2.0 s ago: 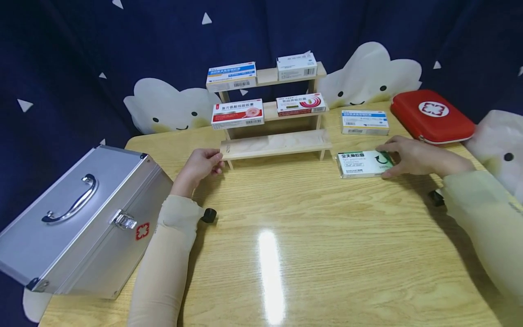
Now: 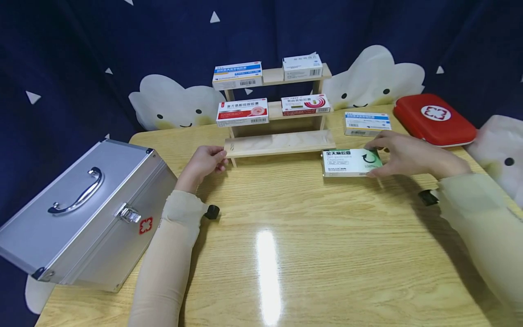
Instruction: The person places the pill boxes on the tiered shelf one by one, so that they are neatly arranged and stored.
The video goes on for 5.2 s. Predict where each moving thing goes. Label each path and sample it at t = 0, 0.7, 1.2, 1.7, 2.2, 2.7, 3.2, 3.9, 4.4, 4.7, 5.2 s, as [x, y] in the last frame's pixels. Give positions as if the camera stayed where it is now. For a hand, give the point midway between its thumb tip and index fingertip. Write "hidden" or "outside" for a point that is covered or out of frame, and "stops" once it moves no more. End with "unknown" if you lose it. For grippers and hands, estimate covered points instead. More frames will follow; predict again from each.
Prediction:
white and green pill box: [351, 163] [318, 157] [285, 151] [260, 149] [251, 146] stops
right hand: [367, 163] [334, 156] [301, 151] [274, 149] [266, 145] [266, 141] [265, 142] [289, 137] [361, 104] [381, 107] [379, 121]

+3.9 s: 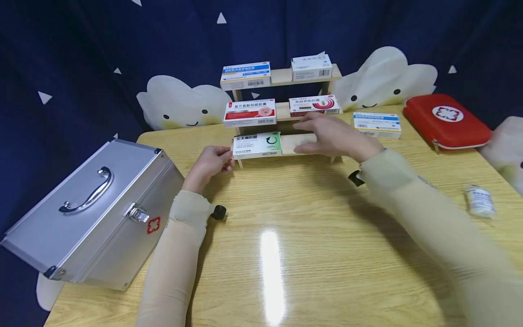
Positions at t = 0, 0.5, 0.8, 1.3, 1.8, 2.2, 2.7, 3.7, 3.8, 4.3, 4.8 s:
white and blue pill box with yellow stripe: [378, 124] [378, 124] [378, 124] [378, 124] [377, 125] [376, 124] [374, 126] [373, 141] [370, 143] [349, 151] [330, 149]
right hand: [298, 138] [372, 105] [392, 108] [389, 122] [386, 131] [386, 126] [387, 131] [382, 143] [379, 145] [359, 151] [341, 148]

